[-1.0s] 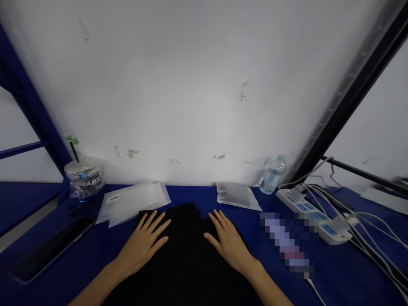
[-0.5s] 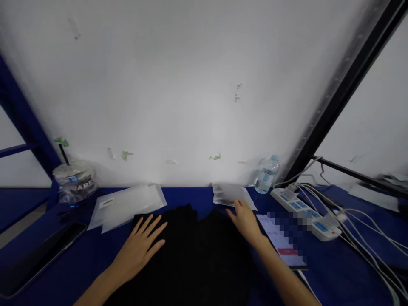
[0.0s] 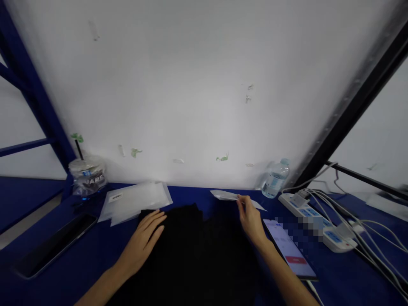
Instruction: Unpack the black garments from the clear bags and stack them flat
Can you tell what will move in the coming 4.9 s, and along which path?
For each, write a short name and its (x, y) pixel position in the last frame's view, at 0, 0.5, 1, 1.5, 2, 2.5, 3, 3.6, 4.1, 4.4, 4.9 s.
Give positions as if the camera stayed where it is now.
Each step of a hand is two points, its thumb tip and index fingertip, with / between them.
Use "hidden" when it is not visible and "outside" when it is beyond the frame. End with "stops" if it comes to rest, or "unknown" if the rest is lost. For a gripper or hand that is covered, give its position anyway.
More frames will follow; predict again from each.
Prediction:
frosted clear zip bag: (236, 198) (196, 231) (196, 241) (191, 246) (189, 245) (184, 245) (187, 242) (191, 238) (135, 200) stops
black garment: (190, 259) (190, 259) (190, 259) (190, 259) (190, 259) (190, 259) (190, 259) (190, 259) (190, 259) (177, 269) (184, 275)
left hand: (164, 229)/(170, 218) (179, 243)/(174, 259) (181, 254)/(172, 272) (168, 258)/(154, 281) (172, 256)/(158, 281) (175, 255)/(163, 273) (170, 237)/(182, 253) (168, 221)/(176, 229) (117, 188)/(116, 184) (148, 265)/(150, 270) (153, 276)/(148, 280)
right hand: (238, 202)/(235, 200) (208, 248)/(205, 245) (203, 247)/(204, 266) (227, 236)/(226, 254) (207, 265)/(198, 246) (204, 262)/(197, 246) (201, 257)/(195, 244) (207, 275)/(189, 269) outside/(169, 269) (171, 278)/(165, 276) (205, 251)/(214, 225)

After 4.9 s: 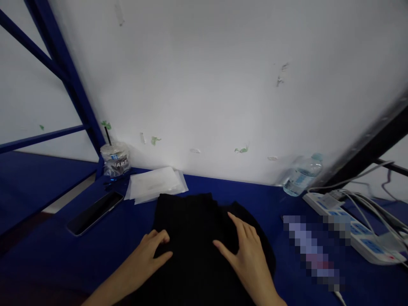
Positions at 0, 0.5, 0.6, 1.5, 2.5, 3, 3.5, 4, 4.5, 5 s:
black garment: (203, 253) (204, 253) (204, 254) (206, 256) (203, 245) (201, 247) (199, 242) stops
left hand: (172, 250)/(168, 252) (160, 218)/(161, 208) (158, 218)/(161, 210) (130, 288)/(145, 276) (174, 228)/(181, 208) (174, 228)/(180, 209) (178, 226)/(183, 207) (166, 215)/(171, 200) (166, 216)/(171, 201) unknown
right hand: (220, 236)/(231, 214) (262, 222)/(266, 216) (245, 222)/(244, 213) (270, 272)/(261, 258) (248, 237)/(241, 226) (232, 218)/(229, 208) (226, 230)/(232, 207) (227, 229)/(233, 208) stops

